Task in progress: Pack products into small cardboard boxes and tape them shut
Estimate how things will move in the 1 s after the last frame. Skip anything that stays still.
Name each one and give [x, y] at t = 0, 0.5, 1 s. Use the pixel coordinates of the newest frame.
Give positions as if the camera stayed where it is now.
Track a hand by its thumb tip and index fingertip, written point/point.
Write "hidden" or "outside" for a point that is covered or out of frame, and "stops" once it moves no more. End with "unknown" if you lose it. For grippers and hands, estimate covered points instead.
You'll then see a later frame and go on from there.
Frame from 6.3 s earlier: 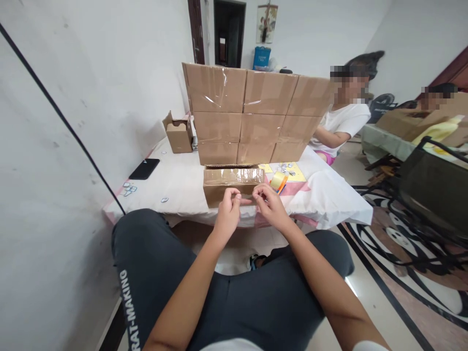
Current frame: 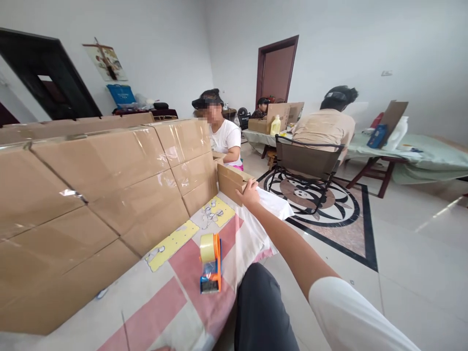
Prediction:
small brown cardboard box: [234, 183] [230, 180] [204, 201]
right hand: [237, 190]/[250, 179] [233, 202]/[241, 188] [157, 272]/[163, 280]

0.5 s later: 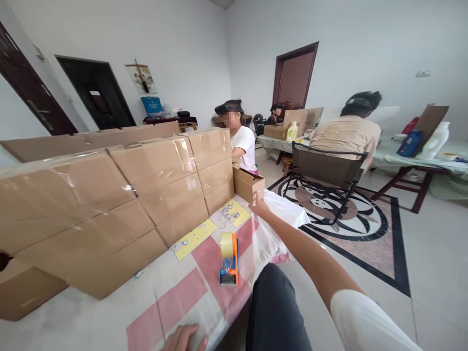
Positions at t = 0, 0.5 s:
small brown cardboard box: [248, 184] [228, 201]
right hand: [250, 205]/[258, 192] [188, 258]/[192, 266]

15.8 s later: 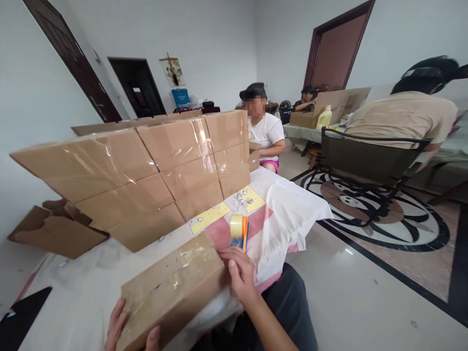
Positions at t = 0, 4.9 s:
orange and blue tape dispenser: [238, 233] [223, 326]
left hand: [157, 317]/[126, 310] outside/[214, 326]
right hand: [230, 262]/[219, 258] [236, 301]/[226, 284]

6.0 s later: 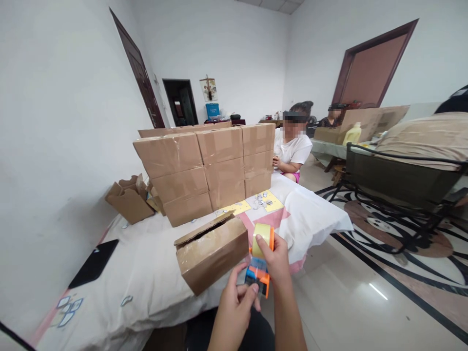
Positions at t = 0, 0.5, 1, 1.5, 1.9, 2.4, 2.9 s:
left hand: [258, 278]/[248, 265] [254, 284]/[245, 269] [245, 283]/[235, 269] [247, 282]/[242, 266] [246, 280]/[241, 267] [242, 282]/[237, 269] [246, 282]/[239, 268]

